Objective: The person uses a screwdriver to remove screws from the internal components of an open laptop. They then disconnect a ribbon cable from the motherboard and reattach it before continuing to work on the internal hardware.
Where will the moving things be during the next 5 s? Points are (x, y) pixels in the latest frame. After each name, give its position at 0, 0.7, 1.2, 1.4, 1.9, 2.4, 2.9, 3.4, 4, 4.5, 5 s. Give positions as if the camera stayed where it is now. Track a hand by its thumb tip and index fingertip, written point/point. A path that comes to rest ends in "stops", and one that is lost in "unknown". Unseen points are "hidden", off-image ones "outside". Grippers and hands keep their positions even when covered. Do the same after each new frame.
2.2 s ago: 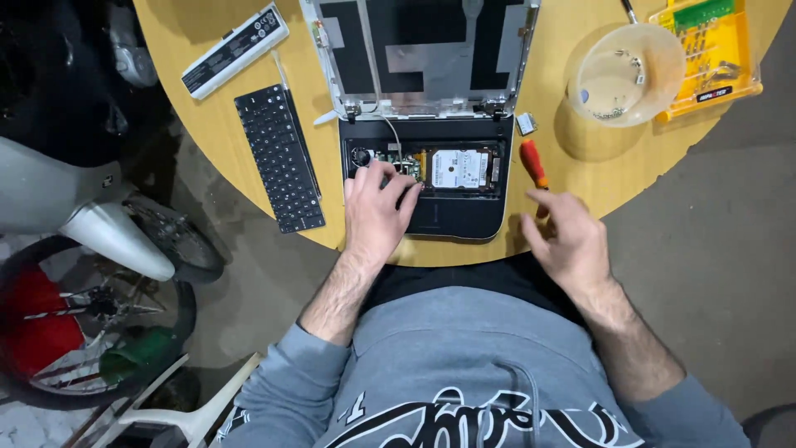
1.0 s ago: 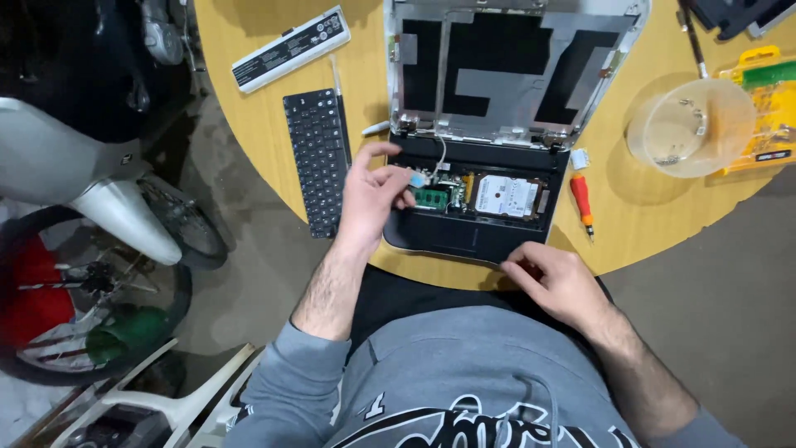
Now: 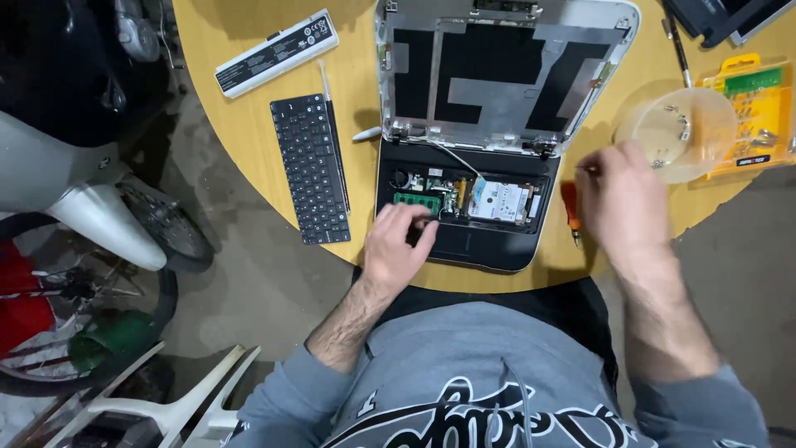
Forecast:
small silver wireless card: (525, 188) (465, 224) (461, 203) (454, 198) stops
grey display cable with blue-taped connector: (460, 161) (460, 161) (460, 161) (460, 161) (460, 161) (460, 161) (460, 161) (460, 161) (460, 161) (478, 144) (476, 149)
left hand: (434, 224)/(427, 214) (448, 216)/(448, 213) (460, 224)/(462, 219) (466, 229)/(468, 225) (468, 240)/(464, 232) (466, 252)/(464, 230) (468, 253)/(467, 228) (455, 240)/(462, 230) (455, 220)/(453, 211) (456, 217)/(455, 205) (454, 216)/(452, 201)
right hand: (582, 170)/(586, 169) (471, 234)/(470, 217) (468, 208)/(463, 196) (460, 203)/(455, 191) (454, 204)/(451, 194) (454, 204)/(452, 194) (461, 208)/(466, 193) (460, 219)/(461, 209) (466, 215)/(470, 203) (469, 199)/(473, 192) (467, 185)/(476, 189)

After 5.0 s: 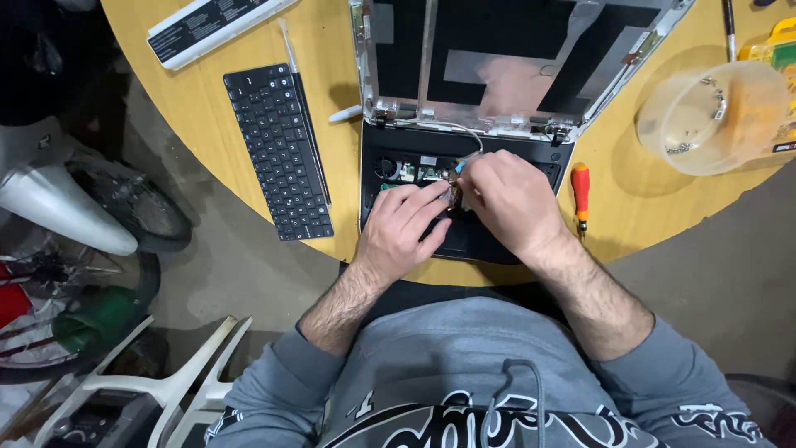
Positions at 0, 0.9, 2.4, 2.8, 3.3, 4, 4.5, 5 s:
left hand: (451, 218)/(449, 200) (446, 219)/(449, 199) (442, 223)/(457, 205) (445, 225)/(453, 207) (446, 224)/(455, 203) (441, 229)/(449, 201) (441, 227)/(447, 205) (447, 242)/(443, 209)
right hand: (465, 176)/(475, 181) (469, 198)/(466, 195) (464, 198)/(454, 182) (469, 198)/(459, 186) (475, 213)/(473, 203) (461, 207)/(459, 190) (462, 197)/(460, 190) (462, 197)/(461, 193)

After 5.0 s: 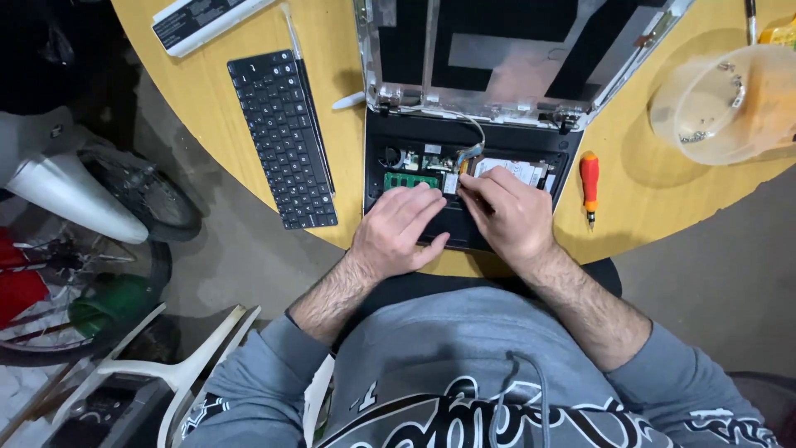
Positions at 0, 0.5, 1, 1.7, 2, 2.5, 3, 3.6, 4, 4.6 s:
red and orange screwdriver: (590, 183) (590, 183) (590, 183) (591, 195) (659, 240) outside outside (789, 166) outside outside
right hand: (466, 186)/(465, 182) (466, 186)/(463, 179) (513, 219)/(519, 210) (582, 211)/(591, 196) (637, 241)/(663, 234) (795, 174)/outside (779, 149)/outside (754, 157)/(791, 156) (778, 168)/outside (789, 166)/outside

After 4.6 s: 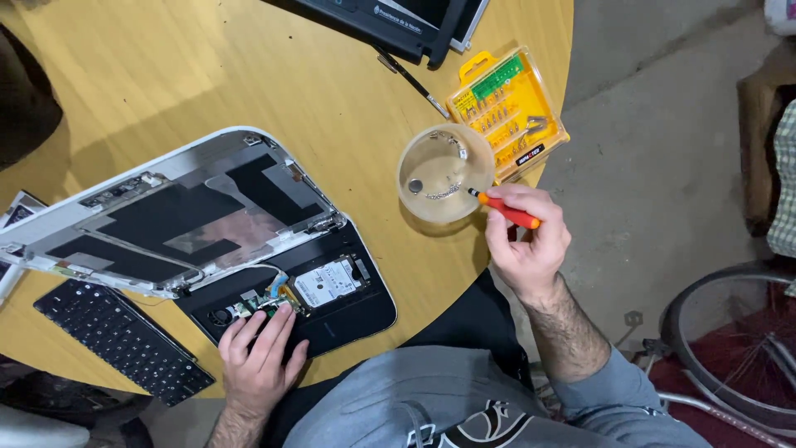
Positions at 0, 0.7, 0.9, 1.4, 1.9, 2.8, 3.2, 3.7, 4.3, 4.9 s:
red and orange screwdriver: (507, 212) (504, 201) (501, 196) (487, 177) (481, 174) (501, 178) (511, 182) (371, 304) (335, 315) (328, 316)
right hand: (493, 207)/(508, 202) (496, 193)/(510, 195) (492, 191)/(504, 191) (480, 171)/(484, 170) (474, 167)/(478, 166) (491, 175)/(507, 166) (505, 178)/(525, 178) (370, 299)/(383, 289) (333, 308)/(348, 303) (326, 309)/(341, 307)

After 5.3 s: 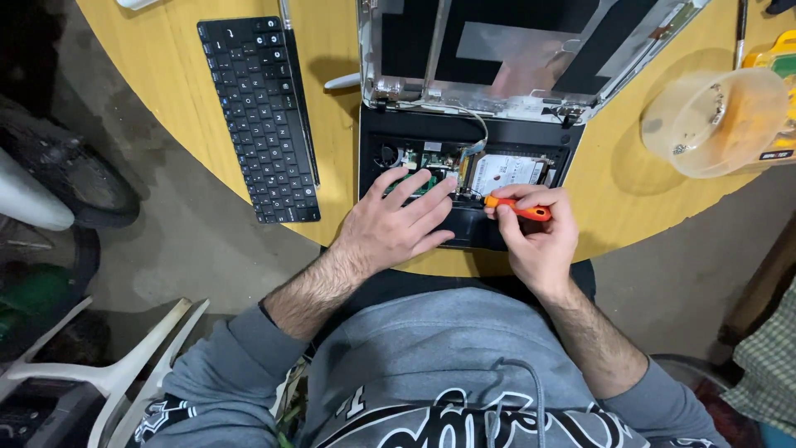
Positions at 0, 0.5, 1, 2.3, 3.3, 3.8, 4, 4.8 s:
red and orange screwdriver: (516, 208) (513, 210) (479, 208) (467, 200) hidden hidden hidden hidden
right hand: (500, 202)/(520, 206) (498, 205)/(516, 211) (483, 224)/(484, 216) (473, 205)/(493, 209) (471, 217)/(486, 213) (463, 222)/(469, 209) (479, 217)/(482, 208) (480, 216)/(474, 210)

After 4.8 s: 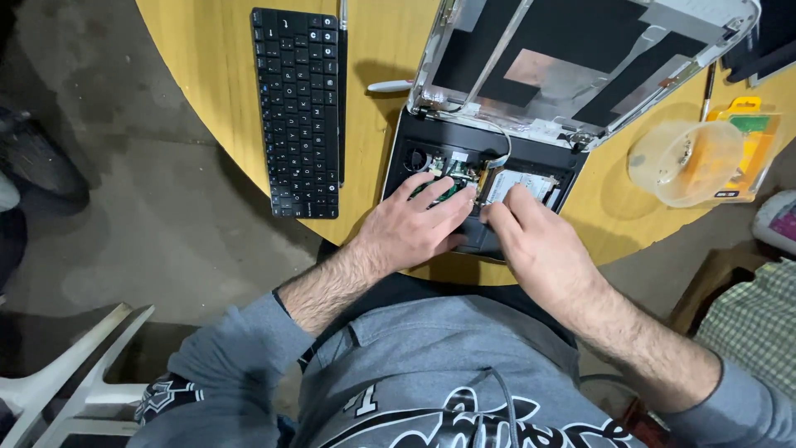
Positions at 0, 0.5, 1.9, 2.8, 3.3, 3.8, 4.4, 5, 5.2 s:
red and orange screwdriver: hidden (485, 212) (488, 209) (492, 210) (485, 210) (485, 212) (553, 251) (533, 236) (519, 231)
left hand: (470, 234)/(467, 202) (467, 235)/(463, 203) (469, 236)/(468, 201) (471, 238)/(467, 203) (470, 235)/(469, 202) (471, 235)/(468, 201) (469, 242)/(468, 212) (498, 218)/(493, 206) (488, 213)/(487, 213)
right hand: (498, 224)/(493, 218) (491, 218)/(503, 218) (498, 217)/(516, 221) (493, 219)/(514, 220) (496, 216)/(509, 217) (491, 220)/(501, 216) (543, 255)/(540, 240) (503, 225)/(506, 205) (497, 215)/(494, 207)

